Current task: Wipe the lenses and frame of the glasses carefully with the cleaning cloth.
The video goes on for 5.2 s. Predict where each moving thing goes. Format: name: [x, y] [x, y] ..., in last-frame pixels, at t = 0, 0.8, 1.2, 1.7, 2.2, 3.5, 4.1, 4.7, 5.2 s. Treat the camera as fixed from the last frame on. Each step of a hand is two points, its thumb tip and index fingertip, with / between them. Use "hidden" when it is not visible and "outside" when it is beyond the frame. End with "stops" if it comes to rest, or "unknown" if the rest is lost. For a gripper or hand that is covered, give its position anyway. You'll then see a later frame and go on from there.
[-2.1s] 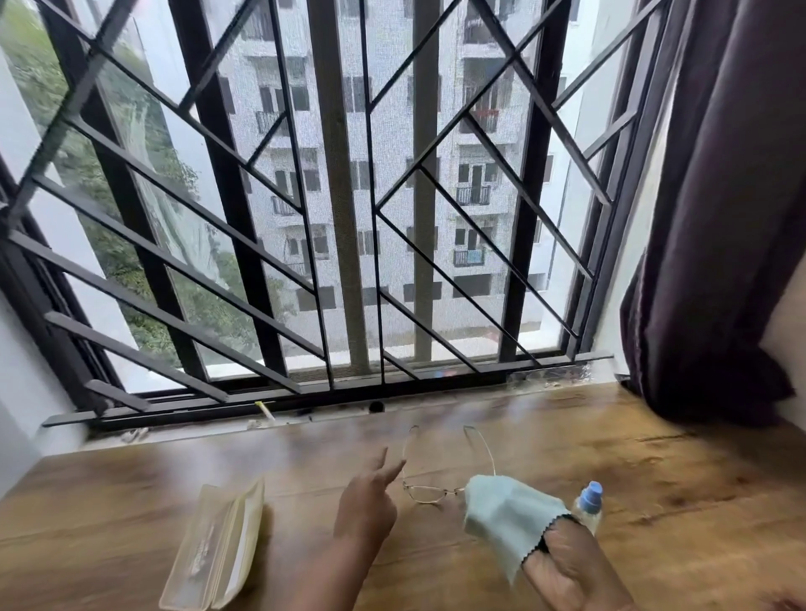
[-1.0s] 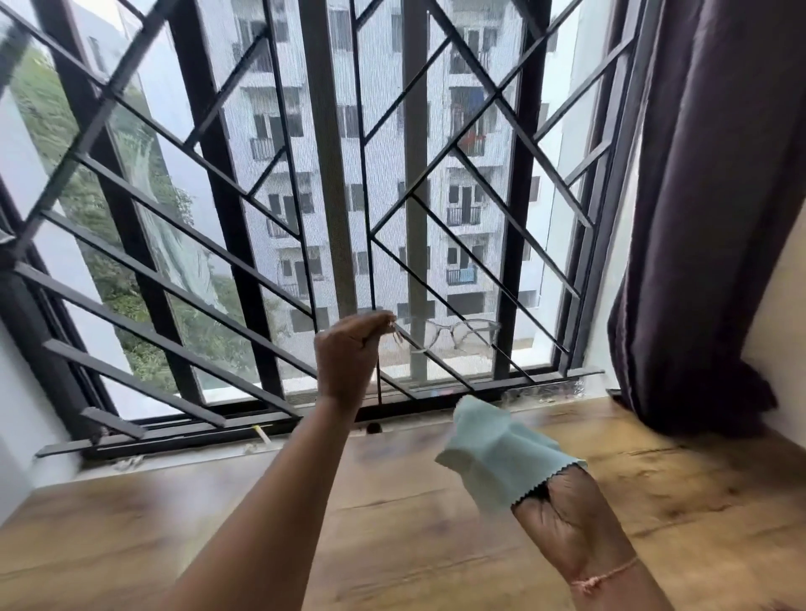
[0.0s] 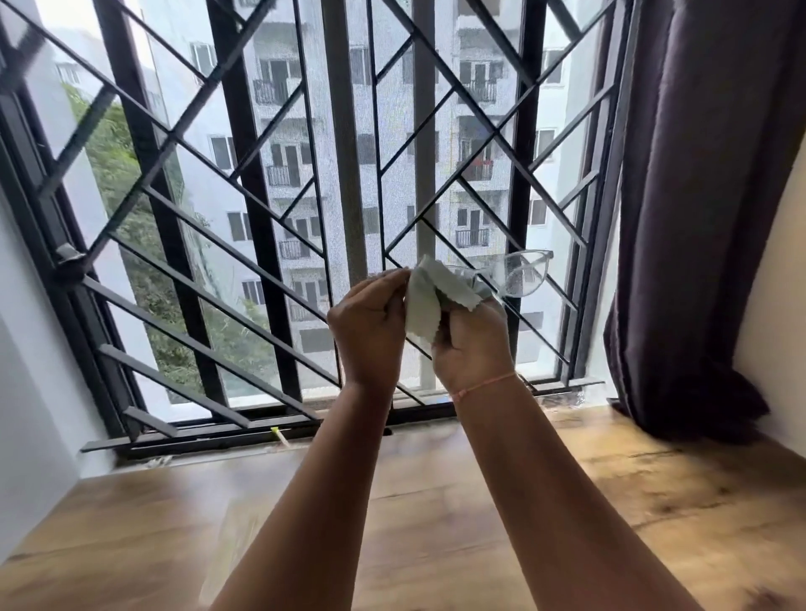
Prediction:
clear-framed eyeglasses: [485, 266] [488, 259] [479, 267] [466, 251] [496, 251] [447, 279] stops
light green cleaning cloth: [435, 292] [443, 274] [429, 298] [440, 293] [440, 263] [490, 300] [494, 290] [475, 299] [470, 309]
left hand: [395, 285]/[408, 267] [392, 272]/[404, 253] [390, 276]/[401, 259] [377, 266]/[387, 247] [378, 269]/[394, 249] [379, 286]/[382, 270] [378, 284]/[378, 268] [373, 282]/[368, 257] [365, 280]/[364, 262]
right hand: [423, 275]/[437, 273] [441, 256]/[447, 261] [407, 294]/[424, 276] [423, 290]/[420, 267] [436, 248]/[440, 254] [491, 268]/[493, 264] [502, 258]/[495, 264] [477, 273]/[491, 269] [461, 315]/[474, 280]

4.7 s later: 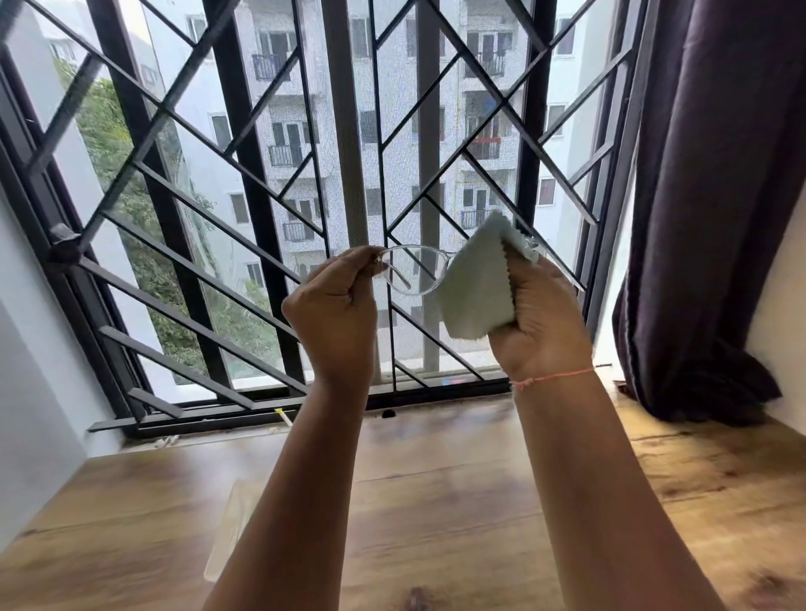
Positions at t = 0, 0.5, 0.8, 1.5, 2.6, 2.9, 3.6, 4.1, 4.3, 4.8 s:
clear-framed eyeglasses: [447, 256] [446, 253] [446, 256] [444, 262] [433, 257] [441, 268] [441, 271] [441, 279] [437, 269] [441, 279]
light green cleaning cloth: [480, 278] [474, 288] [489, 274] [483, 278] [466, 301] [470, 291] [483, 295] [452, 323] [487, 299] [462, 319]
left hand: [372, 260]/[366, 234] [363, 258]/[361, 238] [367, 261]/[368, 242] [366, 263]/[366, 246] [350, 258]/[347, 239] [363, 267]/[359, 244] [360, 269]/[359, 250] [367, 276]/[365, 256] [359, 271]/[354, 252] [362, 276]/[350, 254]
right hand: [482, 250]/[497, 245] [464, 295]/[479, 257] [506, 224]/[495, 234] [491, 236]/[490, 244] [468, 297]/[486, 257] [489, 235]/[487, 245] [507, 232]/[487, 248] [462, 272]/[466, 258] [499, 242]/[487, 251] [471, 269]/[465, 263]

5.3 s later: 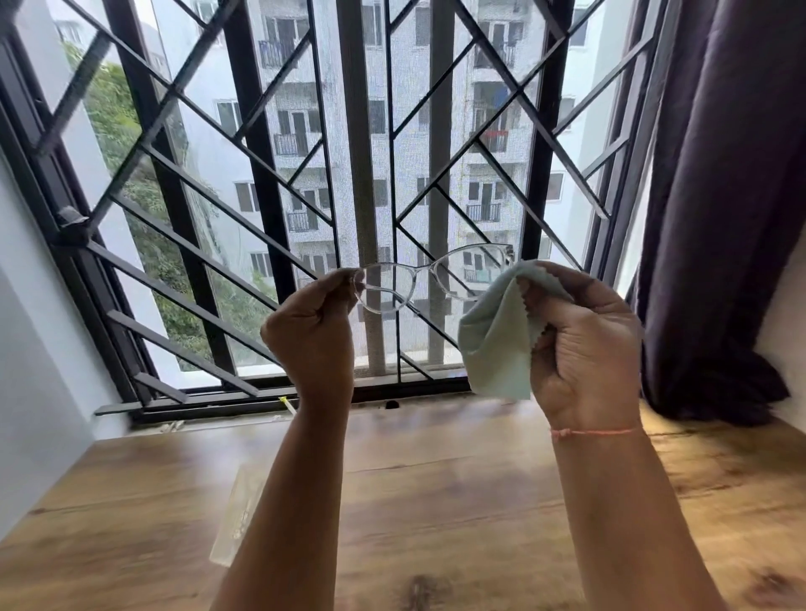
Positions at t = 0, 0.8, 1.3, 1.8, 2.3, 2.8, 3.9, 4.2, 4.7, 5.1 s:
clear-framed eyeglasses: [426, 268] [406, 333] [441, 283] [444, 252] [445, 252] [436, 257] [433, 279] [433, 275] [435, 279] [425, 276]
light green cleaning cloth: [499, 330] [478, 352] [467, 329] [527, 338] [507, 333] [507, 338] [447, 331] [487, 329] [455, 328] [508, 334]
left hand: [353, 280]/[340, 258] [364, 318]/[364, 283] [442, 302]/[442, 267] [406, 264]/[406, 248] [406, 259]/[406, 251] [396, 264]/[399, 255] [414, 284]/[419, 276] [384, 278]/[389, 261] [410, 286]/[417, 272] [378, 286]/[371, 264]
right hand: [520, 291]/[542, 263] [455, 327]/[456, 303] [455, 287]/[453, 283] [514, 268]/[522, 256] [486, 262]/[486, 258] [494, 279]/[484, 267] [455, 301]/[441, 280] [518, 296]/[494, 268] [469, 288]/[443, 270] [532, 307]/[508, 278]

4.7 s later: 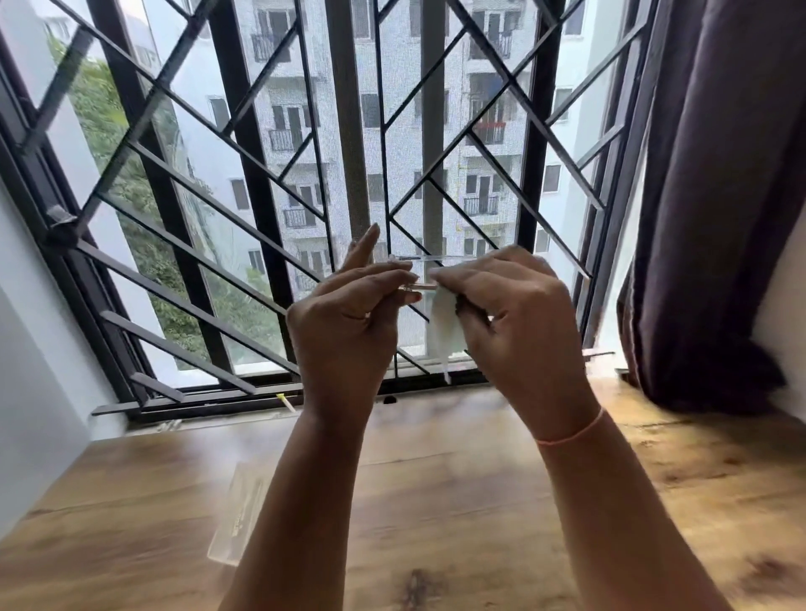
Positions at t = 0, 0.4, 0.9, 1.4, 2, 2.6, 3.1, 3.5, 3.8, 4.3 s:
clear-framed eyeglasses: [423, 273] [413, 270] [400, 308] [419, 360] [463, 369] [489, 398] [491, 396] [493, 383] [468, 377] [452, 362]
light green cleaning cloth: [445, 322] [498, 327] [546, 316] [503, 341] [494, 372] [508, 373] [554, 357] [620, 333] [486, 367] [506, 362]
left hand: [399, 280]/[405, 266] [366, 281]/[358, 259] [349, 324]/[345, 308] [350, 343]/[359, 336] [448, 371]/[452, 356] [492, 385]/[478, 379] [471, 387]/[469, 375] [448, 370]/[452, 373] [452, 361]/[463, 362] [423, 346]/[428, 345]
right hand: [458, 282]/[431, 263] [523, 299]/[498, 270] [568, 306]/[575, 271] [492, 341]/[487, 310] [476, 378]/[474, 342] [493, 377]/[485, 337] [580, 341]/[556, 312] [613, 311]/[638, 299] [481, 356]/[477, 345] [512, 350]/[496, 334]

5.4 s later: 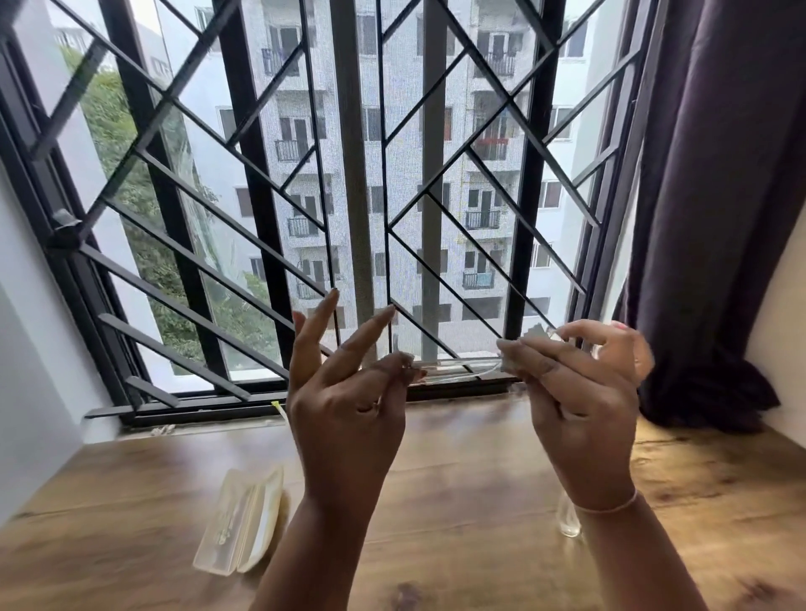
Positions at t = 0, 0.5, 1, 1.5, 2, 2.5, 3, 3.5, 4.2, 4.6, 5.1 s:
clear-framed eyeglasses: [441, 369] [446, 376] [423, 368] [401, 372] [376, 386] [407, 371] [403, 373] [395, 385] [418, 414] [433, 414] [443, 413]
light green cleaning cloth: [514, 360] [574, 341] [445, 383] [427, 383] [421, 390] [473, 359] [429, 373] [497, 362] [486, 425] [505, 428] [518, 425]
left hand: [406, 350]/[411, 355] [403, 352]/[408, 355] [418, 361]/[423, 373] [399, 367]/[403, 381] [371, 370]/[373, 388] [376, 357]/[383, 363] [383, 359]/[387, 362] [360, 361]/[354, 351] [370, 396]/[367, 401] [370, 418]/[377, 393] [384, 400]/[384, 387]
right hand: [517, 352]/[501, 341] [570, 337]/[572, 319] [456, 374]/[446, 360] [435, 385]/[414, 357] [422, 389]/[414, 375] [477, 351]/[467, 346] [436, 368]/[426, 355] [493, 360]/[498, 336] [469, 396]/[466, 399] [480, 403]/[486, 409] [490, 399]/[495, 406]

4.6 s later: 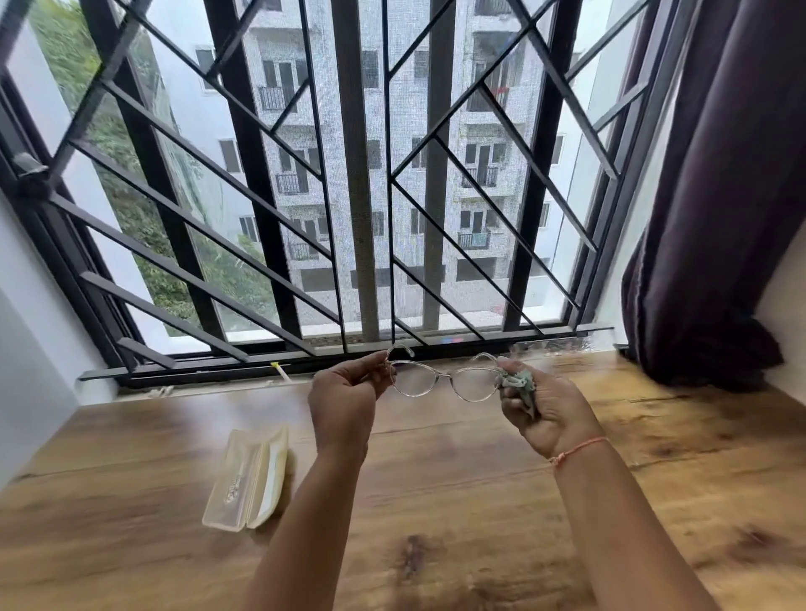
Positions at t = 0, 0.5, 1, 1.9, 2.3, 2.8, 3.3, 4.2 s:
clear-framed eyeglasses: [445, 375] [457, 374] [442, 340] [431, 312] [404, 298] [434, 325] [437, 323] [428, 320]
light green cleaning cloth: [520, 389] [535, 386] [549, 372] [517, 370] [508, 402] [446, 423] [459, 428] hidden
left hand: [379, 380]/[386, 354] [396, 361]/[395, 348] [371, 343]/[370, 320] [373, 331]/[360, 312] [356, 336]/[345, 316] [383, 340]/[370, 318] [384, 340]/[379, 324] [372, 344]/[370, 327]
right hand: [494, 364]/[501, 370] [506, 360]/[511, 367] [545, 340]/[546, 323] [503, 374]/[513, 341] [502, 388]/[507, 373] [437, 414]/[438, 405] [446, 408]/[447, 408] unknown

